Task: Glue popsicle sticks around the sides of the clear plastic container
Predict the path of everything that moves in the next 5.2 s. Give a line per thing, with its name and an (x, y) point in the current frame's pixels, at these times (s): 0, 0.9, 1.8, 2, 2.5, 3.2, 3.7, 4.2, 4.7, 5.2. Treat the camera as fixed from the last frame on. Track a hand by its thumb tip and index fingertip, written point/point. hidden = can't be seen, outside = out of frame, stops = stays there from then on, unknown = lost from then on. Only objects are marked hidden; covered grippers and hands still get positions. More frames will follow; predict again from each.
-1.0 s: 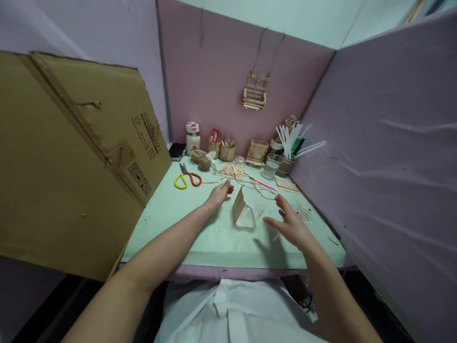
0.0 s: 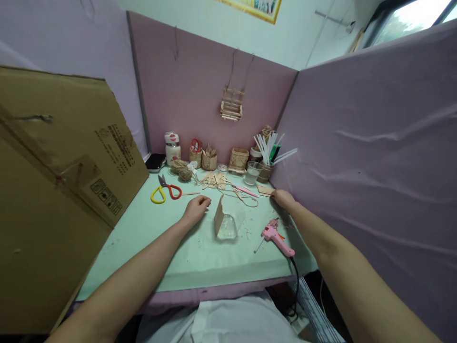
pink hot glue gun: (276, 238) (276, 238) (276, 238) (276, 238) (271, 236) (237, 268) (231, 269) (231, 268) (235, 267) (236, 264)
wooden popsicle stick: (267, 194) (254, 226) (206, 250) (200, 249) (203, 255) (201, 260) stops
left hand: (211, 199)/(211, 203) (214, 214)/(213, 210) (200, 249)/(198, 248) (195, 250)/(193, 249) (195, 260)/(193, 257) (193, 266)/(193, 266) stops
right hand: (269, 198)/(270, 194) (256, 235)/(256, 240) (241, 249)/(239, 240) (268, 237)/(274, 224) (271, 239)/(277, 236) (248, 267)/(239, 279) (243, 267)/(232, 281) (241, 267)/(233, 281) (243, 265)/(235, 279) (244, 263)/(237, 277)

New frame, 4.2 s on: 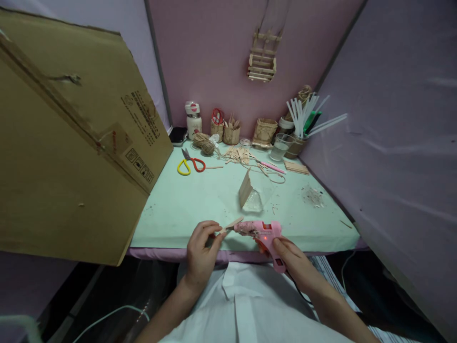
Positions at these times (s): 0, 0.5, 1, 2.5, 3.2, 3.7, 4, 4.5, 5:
pink hot glue gun: (266, 236) (269, 235) (270, 233) (282, 226) (313, 216) (304, 216) stops
wooden popsicle stick: (229, 226) (229, 226) (229, 228) (231, 225) (236, 222) (245, 222) (249, 219) (271, 208) (257, 206)
left hand: (223, 231)/(223, 231) (222, 231)/(222, 230) (222, 231)/(222, 230) (221, 231)/(222, 231) (229, 225)/(230, 223) (241, 230)/(247, 225) (243, 222)/(242, 202) (242, 210)/(247, 178) (245, 212)/(248, 177)
right hand: (272, 236)/(260, 247) (273, 235)/(262, 246) (274, 233)/(264, 244) (282, 231)/(278, 242) (298, 214)/(302, 210) (246, 226)/(247, 232) (258, 221)/(260, 228) (284, 206)/(285, 209) (269, 199)/(269, 201)

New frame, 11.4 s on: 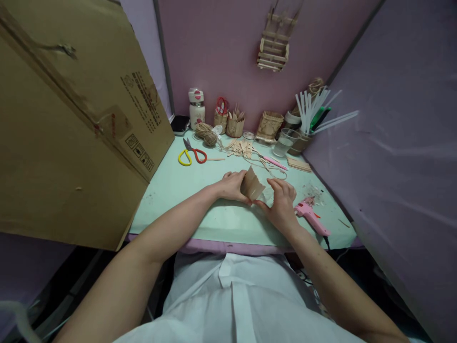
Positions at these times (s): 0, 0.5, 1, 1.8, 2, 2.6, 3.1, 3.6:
wooden popsicle stick: (258, 194) (258, 194) (258, 194) (258, 195) (257, 195) (256, 195) (253, 193) (246, 186)
left hand: (252, 205)/(249, 177) (252, 205)/(249, 177) (253, 205)/(250, 177) (252, 205)/(249, 179) (252, 205)/(249, 179) (250, 205)/(250, 166) (246, 199)/(248, 165) (241, 196)/(245, 177)
right hand: (260, 196)/(267, 179) (259, 198)/(264, 181) (259, 198)/(264, 181) (262, 193)/(262, 185) (262, 193)/(263, 187) (268, 194)/(284, 180) (263, 199)/(279, 181) (259, 200)/(278, 180)

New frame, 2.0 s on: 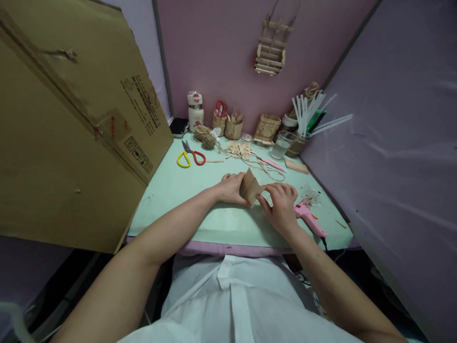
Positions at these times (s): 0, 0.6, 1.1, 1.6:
wooden popsicle stick: (256, 196) (254, 197) (251, 195) (245, 188)
left hand: (250, 206)/(247, 180) (249, 206)/(248, 168) (245, 201)/(246, 167) (239, 198)/(243, 179)
right hand: (260, 194)/(261, 189) (266, 196)/(281, 181) (261, 201)/(277, 182) (257, 202)/(276, 181)

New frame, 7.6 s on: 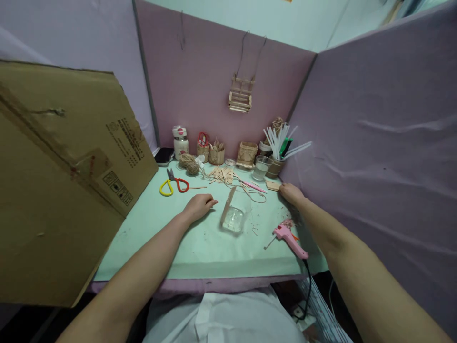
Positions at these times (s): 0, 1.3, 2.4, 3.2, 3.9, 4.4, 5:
pink hot glue gun: (288, 238) (288, 238) (287, 234) (254, 258) (249, 258) (248, 257) (251, 255)
wooden popsicle stick: hidden (221, 237) (213, 245) stops
left hand: (217, 200)/(213, 206) (216, 229)/(215, 231) (204, 250)/(204, 249) stops

